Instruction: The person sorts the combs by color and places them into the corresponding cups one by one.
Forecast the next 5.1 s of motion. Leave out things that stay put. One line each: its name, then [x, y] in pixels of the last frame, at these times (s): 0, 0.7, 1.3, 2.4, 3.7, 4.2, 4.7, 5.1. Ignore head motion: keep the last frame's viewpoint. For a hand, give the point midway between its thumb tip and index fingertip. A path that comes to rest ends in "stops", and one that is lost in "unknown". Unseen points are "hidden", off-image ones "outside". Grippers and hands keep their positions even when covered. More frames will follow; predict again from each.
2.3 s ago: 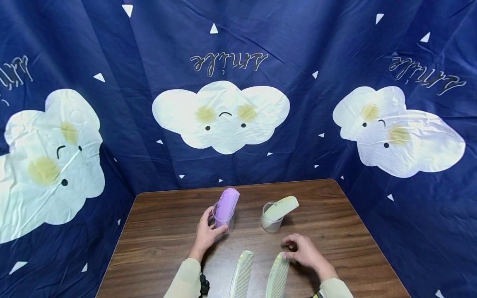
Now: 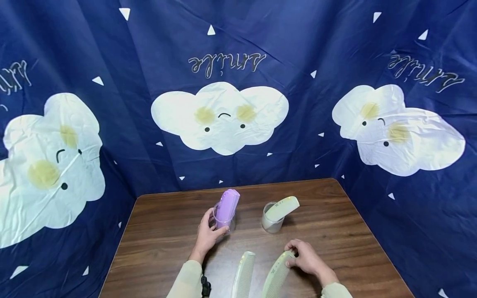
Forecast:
pale green comb: [277, 276] [273, 271] [273, 264] [271, 251] [275, 232] [279, 223] [283, 214] [284, 211]
right hand: [280, 260] [279, 249] [281, 244] [283, 236] [289, 221] [294, 216] [300, 210] [300, 206]

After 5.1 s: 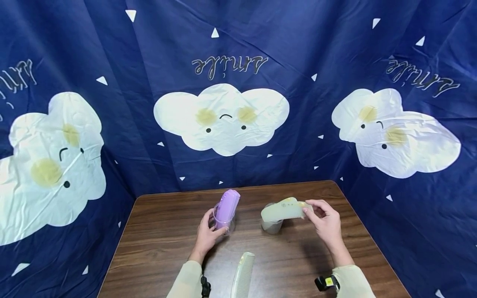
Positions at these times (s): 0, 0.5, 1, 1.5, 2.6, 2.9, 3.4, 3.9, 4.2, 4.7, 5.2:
right hand: [300, 207] [300, 203] [300, 200] [295, 199] [284, 201] [283, 200] [284, 201] [287, 200] [288, 201] [287, 202] [281, 208]

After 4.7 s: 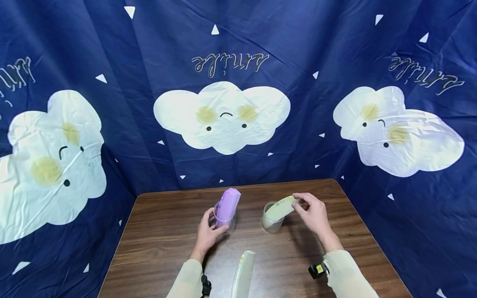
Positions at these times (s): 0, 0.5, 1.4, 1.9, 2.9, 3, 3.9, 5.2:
right hand: [288, 200] [282, 207] [267, 223] [259, 231] [248, 247] [247, 249] [240, 257] [241, 262]

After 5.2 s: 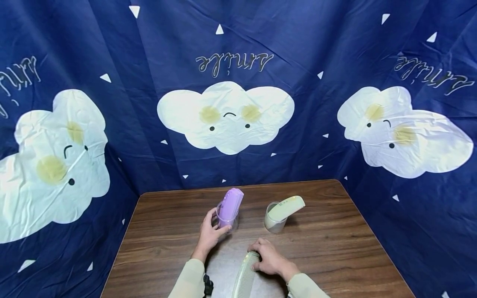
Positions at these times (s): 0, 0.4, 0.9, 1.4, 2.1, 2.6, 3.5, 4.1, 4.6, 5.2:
pale green comb: [245, 278] [244, 278] [242, 277] [241, 274] [243, 267] [246, 253] [249, 239] [255, 232] [263, 222] [272, 215]
right hand: [244, 262] [246, 262] [246, 259] [248, 254] [249, 246] [252, 237] [259, 225] [266, 219] [273, 212] [282, 206]

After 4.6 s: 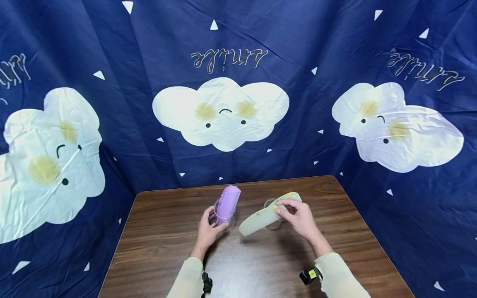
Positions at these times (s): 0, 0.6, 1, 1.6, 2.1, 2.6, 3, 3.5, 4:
pale green comb: [260, 219] [268, 212] [275, 207] [283, 203] [282, 204] stops
right hand: [270, 209] [279, 203] [287, 197] [296, 191] [294, 192] [290, 195] stops

